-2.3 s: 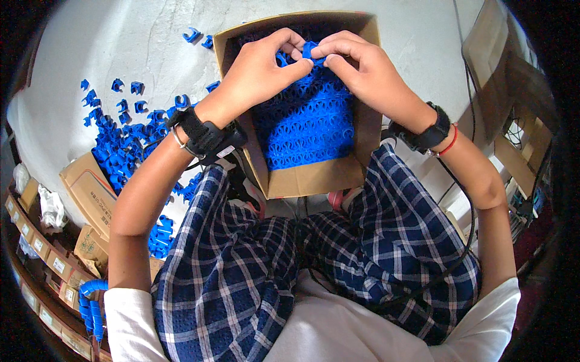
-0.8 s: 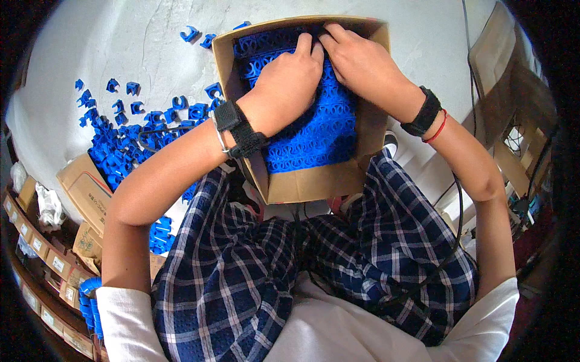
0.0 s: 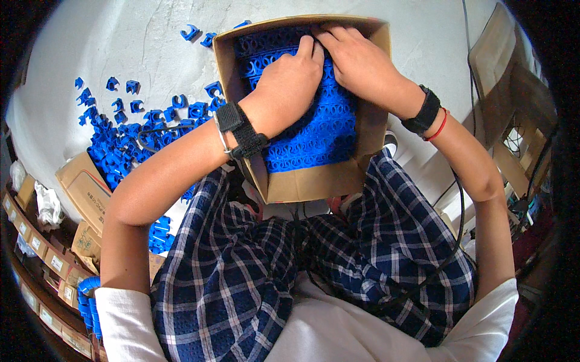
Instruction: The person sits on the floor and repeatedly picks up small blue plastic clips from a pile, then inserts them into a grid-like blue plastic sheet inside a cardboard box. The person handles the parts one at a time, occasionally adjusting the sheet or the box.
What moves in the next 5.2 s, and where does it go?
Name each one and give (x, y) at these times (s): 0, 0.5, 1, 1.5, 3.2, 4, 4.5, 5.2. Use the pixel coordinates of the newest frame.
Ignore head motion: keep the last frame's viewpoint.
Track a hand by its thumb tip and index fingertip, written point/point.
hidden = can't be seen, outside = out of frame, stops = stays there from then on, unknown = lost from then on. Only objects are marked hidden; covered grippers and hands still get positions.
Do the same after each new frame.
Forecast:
small blue plastic clip: hidden hidden (317, 54) (321, 54) (333, 74) (336, 57) (349, 33) (351, 35)
handful of blue plastic clips: hidden hidden (306, 54) (306, 58) (305, 73) (311, 80) hidden hidden
left hand: (303, 80)/(311, 52) (300, 76)/(307, 47) (331, 71)/(317, 37) (332, 85)/(328, 45) (323, 88)/(320, 65) (331, 72)/(332, 67) (314, 60)/(317, 49) (309, 64)/(334, 39)
right hand: (335, 58)/(323, 35) (338, 56)/(328, 39) (323, 58)/(324, 45) (322, 62)/(318, 51) (340, 67)/(331, 75) (358, 74)/(350, 57) (363, 56)/(357, 36) (366, 56)/(361, 42)

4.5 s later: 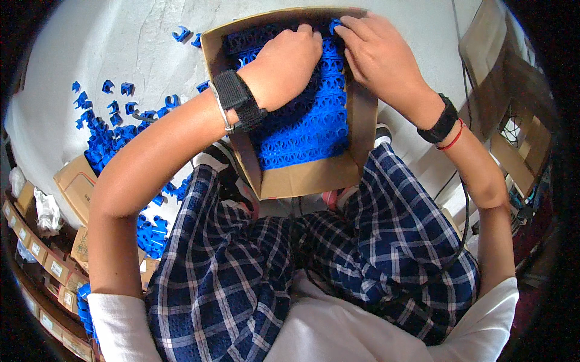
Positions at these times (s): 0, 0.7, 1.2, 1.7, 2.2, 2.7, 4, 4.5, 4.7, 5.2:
left hand: (303, 55)/(306, 45) (298, 60)/(322, 34) (303, 55)/(322, 32) (306, 58)/(316, 43) (307, 65)/(310, 56) (304, 68)/(308, 57) (302, 73)/(305, 53) (301, 73)/(306, 52) stops
right hand: (351, 48)/(343, 29) (354, 49)/(348, 35) (358, 52)/(347, 28) (345, 53)/(338, 34) (332, 50)/(329, 42) (332, 47)/(330, 39) (332, 56)/(326, 43) (328, 54)/(323, 36) (326, 54)/(317, 34) (333, 54)/(316, 30)

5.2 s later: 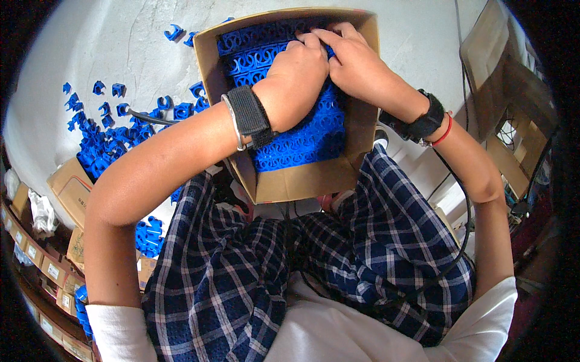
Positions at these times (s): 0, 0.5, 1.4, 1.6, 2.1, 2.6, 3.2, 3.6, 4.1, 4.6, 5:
small blue plastic clip: hidden hidden hidden hidden hidden (323, 59) (342, 44) (337, 26) (348, 37) (338, 27) hidden
handful of blue plastic clips: hidden hidden hidden hidden hidden (302, 57) (306, 43) (316, 55) (335, 68) hidden hidden
left hand: (298, 74)/(304, 47) (296, 72)/(303, 47) (293, 57)/(306, 39) (295, 53)/(303, 41) (280, 57)/(300, 40) (324, 34)/(332, 44) (338, 42)/(339, 42) (326, 24)/(342, 37) (327, 62)/(337, 63) (304, 53)/(326, 32) (307, 51)/(320, 35)
right hand: (331, 55)/(315, 29) (328, 53)/(316, 25) (338, 68)/(320, 39) (336, 76)/(325, 43) (321, 65)/(316, 33) (326, 71)/(328, 37) (337, 58)/(337, 44) (366, 58)/(351, 42) (381, 62)/(358, 40) (358, 49)/(352, 33) (350, 44)/(349, 37)

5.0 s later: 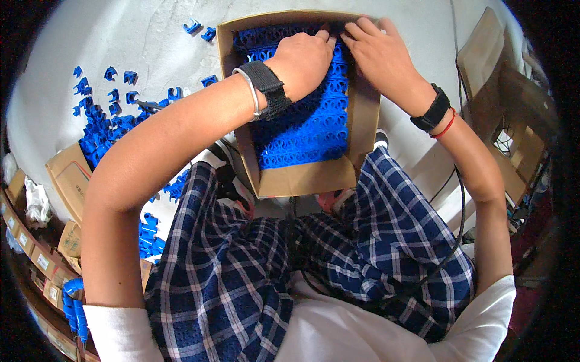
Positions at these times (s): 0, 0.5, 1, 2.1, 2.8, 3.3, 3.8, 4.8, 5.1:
right hand: (356, 50)/(355, 43) (353, 47)/(353, 42) (355, 43)/(352, 40) (356, 48)/(348, 33) (353, 46)/(351, 39) (358, 50)/(350, 35) (355, 47)/(346, 33) (357, 57)/(354, 46) (356, 60)/(357, 51)

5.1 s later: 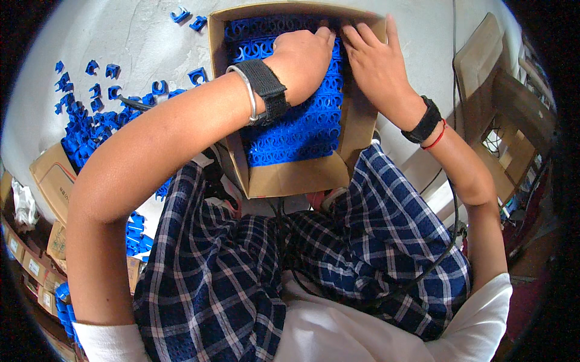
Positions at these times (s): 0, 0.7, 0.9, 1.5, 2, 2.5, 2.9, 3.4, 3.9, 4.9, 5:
right hand: (353, 55)/(353, 46) (361, 58)/(353, 38) (363, 57)/(352, 35) (355, 47)/(347, 32) (354, 46)/(347, 31) (348, 41)/(346, 36) (352, 43)/(351, 37) (350, 50)/(345, 38) stops

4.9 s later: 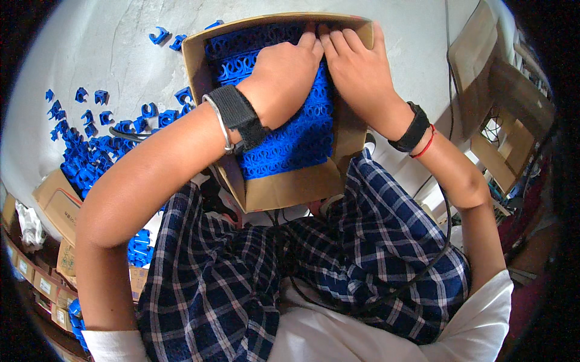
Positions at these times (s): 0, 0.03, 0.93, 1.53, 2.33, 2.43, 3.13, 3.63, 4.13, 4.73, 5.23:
cardboard box of blue clips: (278, 110) (278, 110) (280, 108) (280, 109) (281, 111) (282, 111) (281, 111) (281, 111) (279, 109) (279, 106) (275, 122)
left hand: (296, 66)/(316, 42) (296, 65)/(316, 42) (294, 65)/(315, 39) (286, 64)/(315, 39) (287, 67)/(313, 42) (287, 68)/(313, 43) (274, 69)/(289, 52) (261, 109)/(271, 98) (209, 77)/(181, 92) (213, 99)/(200, 116) (202, 75)/(187, 92)
right hand: (334, 55)/(329, 35) (334, 55)/(329, 37) (341, 58)/(334, 44) (345, 54)/(339, 41) (339, 49)/(331, 35) (340, 48)/(330, 35) (344, 45)/(333, 32) (332, 82)/(321, 57) (339, 93)/(345, 59) (350, 102)/(345, 78) (349, 84)/(343, 70)

